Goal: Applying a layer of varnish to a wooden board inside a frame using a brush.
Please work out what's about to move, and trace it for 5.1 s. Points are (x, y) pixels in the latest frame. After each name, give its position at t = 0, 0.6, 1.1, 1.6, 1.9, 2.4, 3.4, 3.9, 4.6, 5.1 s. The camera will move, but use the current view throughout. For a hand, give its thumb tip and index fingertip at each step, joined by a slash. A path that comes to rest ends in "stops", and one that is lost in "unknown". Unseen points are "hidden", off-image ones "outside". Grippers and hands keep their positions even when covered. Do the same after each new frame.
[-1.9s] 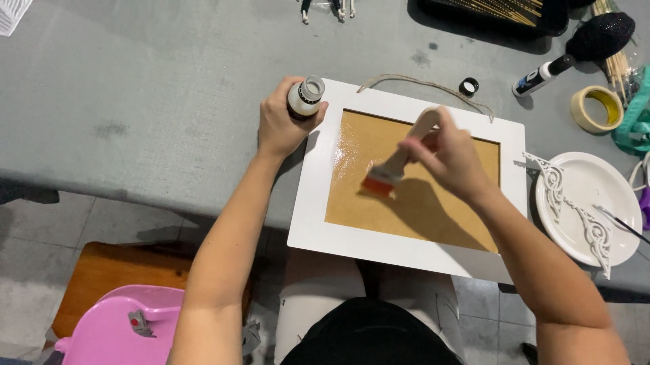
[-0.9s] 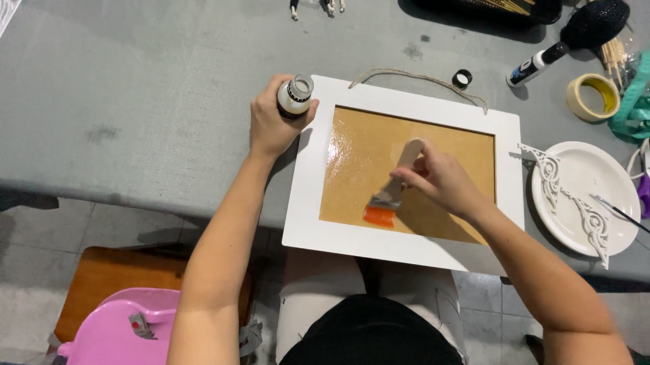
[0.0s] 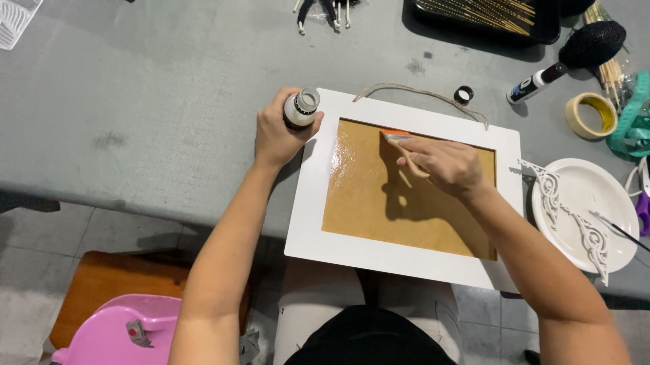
wide wooden brush with orange bristles: (405, 151) (417, 199) (395, 121) (368, 241) (377, 196) (365, 119) (369, 194) (372, 193) (381, 184) (375, 213)
right hand: (403, 161)/(413, 160) (421, 196)/(432, 187) (394, 111)/(417, 106) (362, 255)/(368, 247) (378, 186)/(388, 174) (362, 107)/(380, 99) (371, 217)/(379, 207) (383, 199)/(390, 191) (394, 189)/(402, 183) (384, 218)/(393, 210)

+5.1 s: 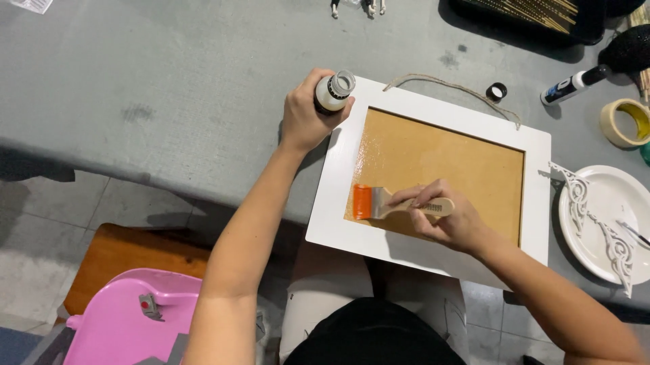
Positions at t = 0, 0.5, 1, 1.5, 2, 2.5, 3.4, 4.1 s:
small open varnish bottle: (333, 92) (333, 92) (334, 94) (331, 92) (335, 95) (337, 97) (380, 129) (445, 159)
wide wooden brush with orange bristles: (399, 205) (407, 176) (377, 182) (399, 97) (412, 189) (421, 183) (453, 187) (530, 207)
left hand: (352, 100)/(336, 82) (350, 100)/(335, 83) (351, 102)/(337, 84) (350, 100)/(334, 82) (354, 104)/(337, 86) (356, 107)/(340, 87) (400, 149)/(392, 121) (439, 178)/(446, 151)
right hand: (409, 211)/(418, 203) (410, 169)/(418, 152) (374, 175)/(381, 157) (400, 95)/(415, 91) (415, 187)/(424, 175) (421, 186)/(427, 179) (466, 184)/(479, 172) (559, 208)/(577, 209)

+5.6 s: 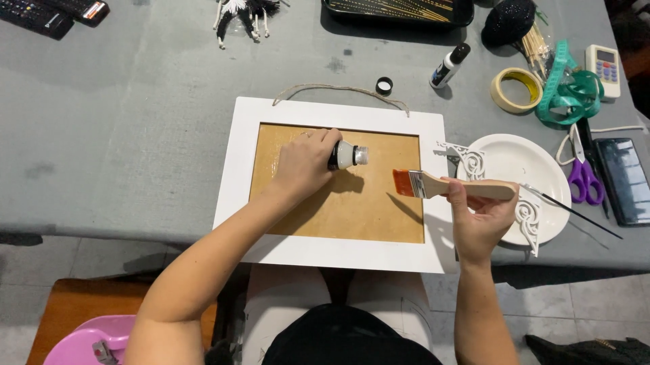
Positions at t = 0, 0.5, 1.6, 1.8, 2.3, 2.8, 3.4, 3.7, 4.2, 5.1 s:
small open varnish bottle: (346, 155) (346, 155) (258, 120) (230, 121) (187, 128) (192, 134) stops
wide wooden brush with orange bristles: (447, 187) (446, 184) (392, 212) (390, 219) stops
left hand: (326, 165)/(335, 143) (323, 164)/(337, 143) (284, 135)/(268, 113) (256, 130)/(236, 116) (218, 125)/(199, 122) (222, 133)/(204, 128) stops
right hand: (449, 180)/(479, 184) (447, 177)/(476, 181) (391, 225)/(392, 226) (395, 235)/(387, 235) (602, 190)/outside (599, 177)/outside (598, 189)/outside (601, 192)/(647, 183) (616, 192)/outside (633, 206)/(642, 234)

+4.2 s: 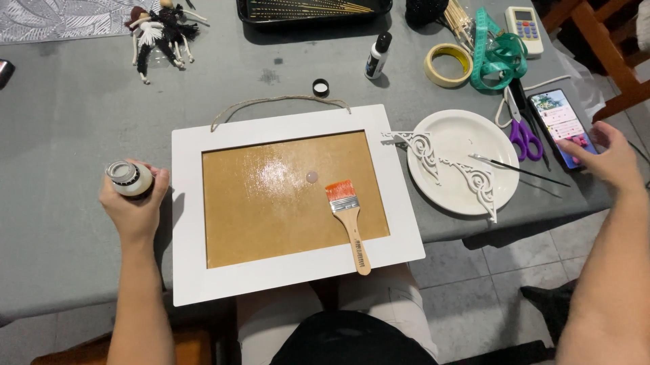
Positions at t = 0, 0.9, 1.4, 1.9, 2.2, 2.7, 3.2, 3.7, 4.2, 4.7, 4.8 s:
small open varnish bottle: (131, 179) (128, 178) (129, 181) (133, 180) (108, 158) (131, 155) (130, 153) (135, 154) (138, 156) stops
wide wooden brush with orange bristles: (350, 223) (350, 223) (350, 223) (350, 223) (350, 223) (351, 223) (347, 225) (346, 199) (333, 194) stops
left hand: (165, 169)/(146, 172) (164, 168)/(142, 170) (164, 170)/(142, 171) (168, 170)/(144, 170) (143, 145)/(120, 150) (160, 143)/(141, 151) (160, 142)/(140, 150) (163, 145)/(140, 151) (165, 146)/(143, 149) stops
right hand: (559, 143)/(600, 125) (577, 152)/(590, 176) (589, 140)/(582, 176) (581, 148)/(577, 183) (481, 191)/(488, 183) (364, 229)/(360, 224) (352, 238)/(341, 235) (342, 200)/(339, 199) (330, 199)/(340, 199) (323, 196)/(331, 197) (321, 193)/(328, 194)

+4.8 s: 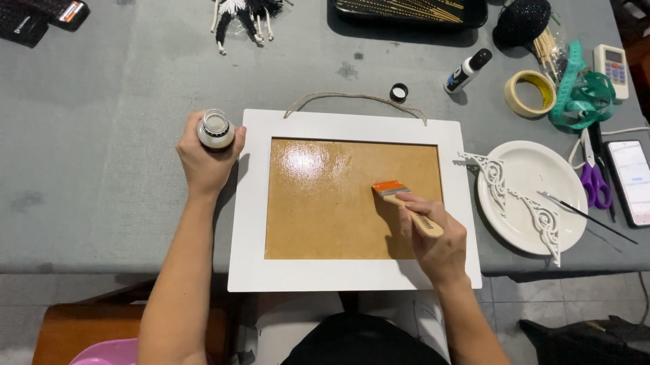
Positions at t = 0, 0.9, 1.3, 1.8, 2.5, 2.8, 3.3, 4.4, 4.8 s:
wide wooden brush with orange bristles: (405, 207) (366, 171) (358, 170) (374, 172) (402, 170) (416, 170) (436, 172) (441, 178) (421, 169)
right hand: (399, 206)/(406, 208) (358, 184)/(357, 167) (349, 185)/(346, 165) (367, 184)/(361, 164) (397, 178)/(391, 160) (411, 177)/(406, 160) (437, 178)/(430, 165) (443, 181)/(432, 175) (420, 171)/(411, 164)

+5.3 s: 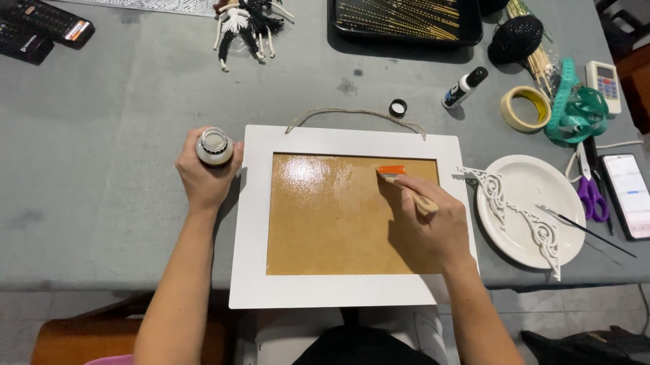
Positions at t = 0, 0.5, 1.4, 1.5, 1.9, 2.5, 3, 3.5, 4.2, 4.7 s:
wide wooden brush with orange bristles: (404, 188) (372, 182) (410, 220) (409, 218) (440, 212) (447, 181) (455, 188) (444, 226) (433, 185) (414, 176)
right hand: (403, 193)/(394, 181) (368, 190)/(360, 178) (407, 218)/(399, 218) (405, 216)/(400, 216) (439, 206)/(432, 210) (452, 178)/(439, 178) (453, 186)/(443, 183) (435, 225)/(430, 218) (433, 185)/(424, 179) (414, 178)/(408, 176)

